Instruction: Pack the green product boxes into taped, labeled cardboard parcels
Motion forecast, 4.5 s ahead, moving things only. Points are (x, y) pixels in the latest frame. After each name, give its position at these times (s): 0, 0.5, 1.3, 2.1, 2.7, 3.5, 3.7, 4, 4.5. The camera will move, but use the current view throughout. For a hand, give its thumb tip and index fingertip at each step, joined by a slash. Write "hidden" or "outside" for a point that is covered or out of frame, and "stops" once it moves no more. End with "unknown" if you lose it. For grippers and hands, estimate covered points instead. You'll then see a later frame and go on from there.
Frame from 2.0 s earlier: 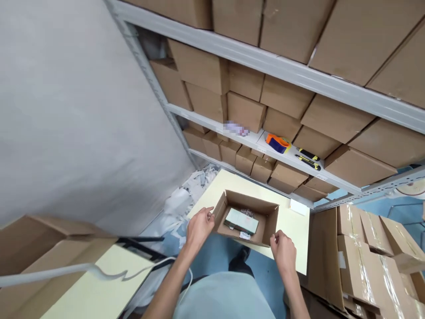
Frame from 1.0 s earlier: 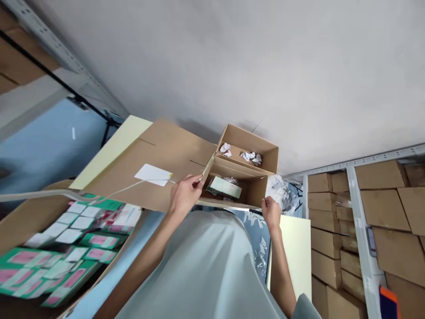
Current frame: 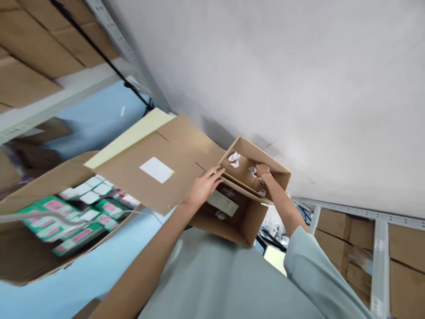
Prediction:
cardboard parcel box: (229, 211) (231, 209) (231, 213) (232, 209) (229, 211) (222, 210) (219, 211) (230, 252) outside
crumpled paper ball: (253, 171) (257, 163) (232, 194) hidden hidden (218, 178) stops
crumpled paper ball: (235, 163) (235, 163) (235, 163) (237, 162) (249, 214) (245, 195) stops
left hand: (221, 179)/(225, 171) (221, 179)/(226, 170) (221, 179)/(227, 169) (220, 179)/(224, 170) (220, 181)/(225, 171) (191, 208)/(197, 196) (186, 210)/(195, 198) unknown
right hand: (252, 173)/(255, 169) (253, 171)/(257, 170) (226, 200)/(227, 194) (236, 167)/(241, 164) (245, 219)/(252, 210) (247, 238)/(244, 238) (247, 245)/(242, 239) (255, 310)/(249, 290) outside

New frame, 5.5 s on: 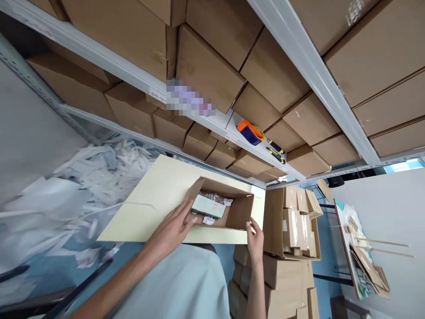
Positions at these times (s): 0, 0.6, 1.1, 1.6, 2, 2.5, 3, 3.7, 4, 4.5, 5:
cardboard parcel box: (220, 206) (220, 204) (224, 204) (221, 205) (220, 206) (217, 206) (206, 201) stops
orange and blue tape dispenser: (250, 133) (250, 133) (250, 133) (250, 133) (250, 133) (250, 133) (247, 131) (240, 188) (254, 197) (246, 209) (246, 218)
left hand: (193, 217)/(192, 199) (203, 215)/(204, 193) (204, 203)/(213, 187) (199, 198)/(197, 200) (195, 201)/(196, 201) (206, 184)/(211, 184) (239, 163)/(242, 166) (227, 210)/(232, 203) (231, 224)/(240, 219) (212, 238)/(224, 228) (209, 242)/(218, 248)
right hand: (248, 221)/(248, 217) (232, 223)/(234, 213) (241, 212)/(247, 199) (243, 209)/(240, 210) (242, 211)/(239, 210) (242, 187)/(244, 184) (247, 130)/(250, 133) (234, 206)/(230, 195) (243, 217)/(233, 211) (243, 221)/(238, 222) (247, 226)/(246, 234)

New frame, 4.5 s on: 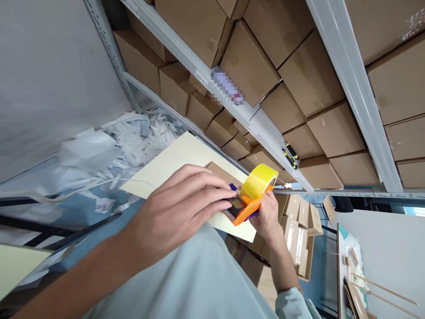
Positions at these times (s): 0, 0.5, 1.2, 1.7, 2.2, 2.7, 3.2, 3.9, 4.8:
cardboard parcel box: (222, 175) (222, 175) (222, 175) (222, 175) (222, 175) (222, 175) (222, 175) (221, 187) (218, 193)
orange and blue tape dispenser: (252, 195) (250, 204) (246, 210) (240, 195) (240, 190) (240, 191) (234, 193) (234, 195) (271, 217)
left hand: (225, 200)/(236, 196) (220, 205)/(225, 213) (176, 174)/(172, 178) (196, 166)/(188, 173) (196, 167)/(191, 171) (197, 169)/(193, 170) (194, 171)/(189, 173) (207, 177)/(205, 177) (199, 179)/(197, 175)
right hand: (247, 204)/(243, 204) (250, 210)/(248, 217) (245, 219)/(252, 220) (239, 196)/(244, 203) (238, 190)/(244, 199) (239, 190)/(244, 200) (231, 192)/(237, 201) (230, 198)/(236, 205) (274, 220)/(274, 227)

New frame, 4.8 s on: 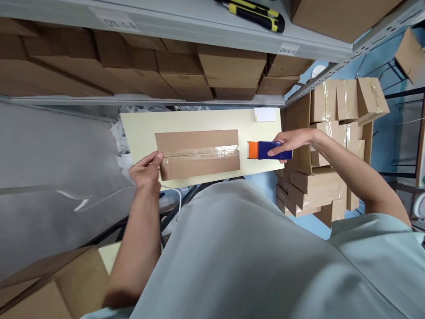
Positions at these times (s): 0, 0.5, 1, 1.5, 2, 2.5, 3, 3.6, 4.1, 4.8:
cardboard parcel box: (198, 154) (197, 154) (198, 151) (198, 151) (198, 151) (208, 150) (211, 148) (207, 149) (206, 152) (210, 142)
orange and blue tape dispenser: (269, 151) (265, 149) (260, 147) (178, 4) outside outside stops
left hand: (162, 156)/(157, 152) (163, 156)/(156, 152) (170, 150)/(159, 140) (173, 53)/outside (164, 91)/(151, 55) (168, 155)/(156, 150) (171, 150)/(164, 145) (183, 139)/(162, 124) (142, 135)/(177, 141) (177, 147)/(162, 138)
right hand: (265, 160)/(278, 161) (261, 157)/(268, 158) (254, 150)/(259, 152) (174, 33)/(168, 14) outside (225, 151)/(239, 142) (234, 145)/(241, 138) (213, 134)/(223, 119) (242, 131)/(223, 132) (236, 148)/(238, 139)

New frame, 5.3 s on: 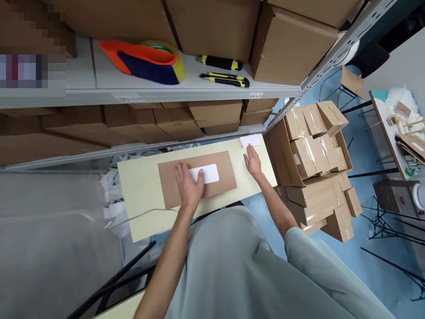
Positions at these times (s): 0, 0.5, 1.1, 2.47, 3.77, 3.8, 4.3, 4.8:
white label with yellow mark: (250, 140) (250, 140) (250, 142) hidden (217, 212) (218, 212) (220, 204) (213, 200)
left hand: (203, 170)/(184, 160) (238, 168)/(228, 155) (251, 160)/(246, 148) (254, 151)/(253, 141) (195, 222)/(200, 217) (195, 222)/(200, 218) (203, 213)/(204, 212) (212, 207)/(214, 206)
right hand: (243, 153)/(244, 146) (243, 149)/(240, 146) (247, 139)/(246, 140) unknown

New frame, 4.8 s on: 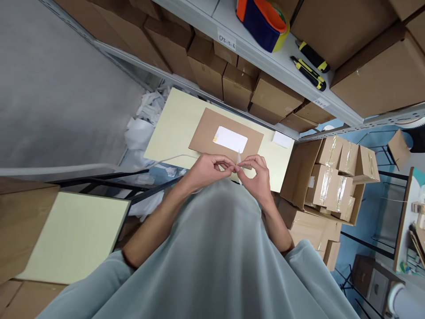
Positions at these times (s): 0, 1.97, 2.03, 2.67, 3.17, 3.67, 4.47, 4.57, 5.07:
white label with yellow mark: (239, 165) (207, 131) (202, 125) (214, 130) (230, 147) (234, 149) (230, 139) stops
right hand: (235, 167)/(236, 167) (214, 130)/(216, 143) (213, 131)/(215, 143) (228, 137)/(231, 143) (241, 157)/(242, 160) (248, 154)/(248, 157) (237, 133)/(240, 135) stops

